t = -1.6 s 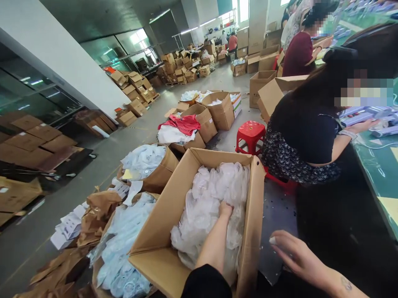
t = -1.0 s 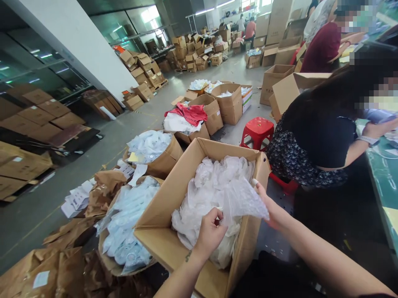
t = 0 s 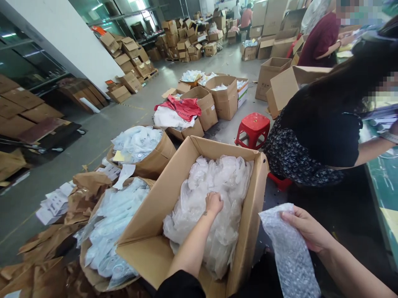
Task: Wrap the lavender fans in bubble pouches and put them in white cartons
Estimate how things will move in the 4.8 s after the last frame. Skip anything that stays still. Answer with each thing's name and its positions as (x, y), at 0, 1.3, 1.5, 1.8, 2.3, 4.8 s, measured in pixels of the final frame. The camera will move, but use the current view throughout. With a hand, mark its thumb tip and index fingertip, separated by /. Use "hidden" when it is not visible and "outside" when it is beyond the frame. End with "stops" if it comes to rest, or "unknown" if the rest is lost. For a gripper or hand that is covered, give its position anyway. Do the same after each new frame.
bunch of bubble pouches: (290, 251) (322, 258) (304, 250) (312, 258) (300, 262) (299, 269)
left hand: (222, 201)/(220, 200) (250, 206)/(251, 206) (247, 193)/(244, 187) (236, 195)/(234, 191) (240, 235)/(231, 215) (226, 192)/(223, 190)
right hand: (282, 213)/(276, 213) (307, 216)/(298, 209) (297, 222)/(290, 217) (293, 224)/(289, 215) (298, 220)/(287, 207) (286, 239)/(265, 219)

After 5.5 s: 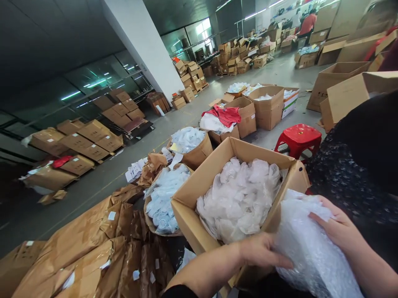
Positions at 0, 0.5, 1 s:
bunch of bubble pouches: (311, 247) (284, 236) (316, 273)
left hand: (288, 267)/(293, 258) (230, 195)/(228, 196) (260, 215)/(256, 204)
right hand: (305, 216)/(304, 203) (290, 217)/(285, 208) (303, 244)/(300, 248)

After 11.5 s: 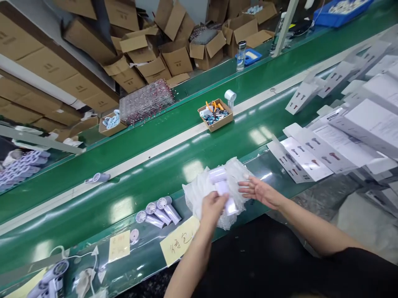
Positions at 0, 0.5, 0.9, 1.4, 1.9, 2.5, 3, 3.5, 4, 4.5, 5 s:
lavender handheld fan: (223, 189) (302, 195) (282, 201) (286, 205) (285, 210) (284, 211) (282, 190) (266, 186) (248, 185) (250, 177) (245, 175)
clear bubble pouch: hidden (247, 170) (255, 172) (256, 166) (266, 170) (258, 181) (280, 180) (278, 186) (263, 187) (266, 178) (260, 175)
white carton: (372, 128) (372, 128) (372, 128) (372, 128) (372, 128) (372, 128) (372, 128) (372, 128) outside (274, 173) (266, 176)
left hand: (226, 194)/(224, 199) (262, 186)/(264, 187) (258, 182)/(257, 185) (270, 195)/(272, 198) (262, 196)/(264, 193) (282, 202)/(287, 194) (284, 195)/(277, 185) (283, 196)/(278, 184) (247, 186)/(240, 183) (251, 184)/(243, 178) (244, 169)/(239, 173)
right hand: (254, 183)/(247, 176) (302, 188)/(296, 184) (282, 193)/(274, 190) (281, 195)/(276, 186) (282, 196)/(281, 192) (280, 196)/(280, 196) (299, 188)/(301, 193) unknown

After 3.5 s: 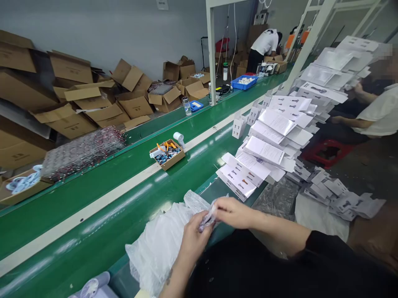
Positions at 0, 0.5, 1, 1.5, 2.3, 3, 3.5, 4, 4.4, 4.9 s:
lavender handheld fan: (208, 219) (194, 222) (195, 213) (190, 212) (202, 211) (203, 211) (192, 174) (189, 158) stops
lavender handheld fan: (101, 289) (101, 289) (101, 289) (101, 289) (101, 289) (101, 289) (96, 292) (111, 288) (220, 206) (229, 228)
clear bubble pouch: (208, 217) (197, 223) (197, 213) (191, 211) (201, 207) (202, 210) (188, 175) hidden hidden hidden
clear bubble pouch: hidden hidden hidden hidden hidden hidden (203, 209) (203, 209) (199, 206) (211, 204)
white carton: (264, 151) (274, 155) (219, 201) (215, 206) (209, 215) (206, 212) (193, 174) (190, 160) stops
left hand: (212, 226)/(209, 214) (179, 227)/(177, 224) (180, 224)/(178, 218) (172, 211)/(173, 215) (199, 200)/(192, 204) (208, 220)/(204, 208) (111, 280)/(115, 281) (111, 278)/(119, 288) (205, 212)/(208, 218) (207, 213)/(210, 215)

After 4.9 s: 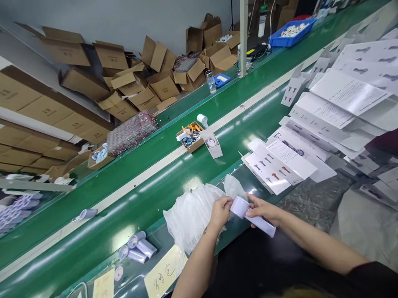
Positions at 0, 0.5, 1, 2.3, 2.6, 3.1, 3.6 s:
lavender handheld fan: (252, 217) (258, 230) (256, 248) (189, 206) (208, 199) (211, 213) (213, 204)
clear bubble pouch: (234, 190) (227, 200) (232, 206) (192, 199) (211, 190) (212, 204) (212, 193)
white carton: (292, 160) (292, 160) (292, 160) (229, 163) (234, 193) (232, 201) (230, 198)
left hand: (229, 201)/(233, 202) (234, 219)/(240, 219) (239, 230)/(240, 231) (174, 210)/(174, 204) (198, 199)/(194, 197) (201, 211)/(198, 210) (205, 210)/(203, 211)
right hand: (249, 213)/(244, 197) (245, 219)/(247, 211) (251, 227)/(257, 234) (232, 187)/(235, 163) (234, 207)/(225, 193) (241, 212)/(224, 195) (233, 213)/(225, 190)

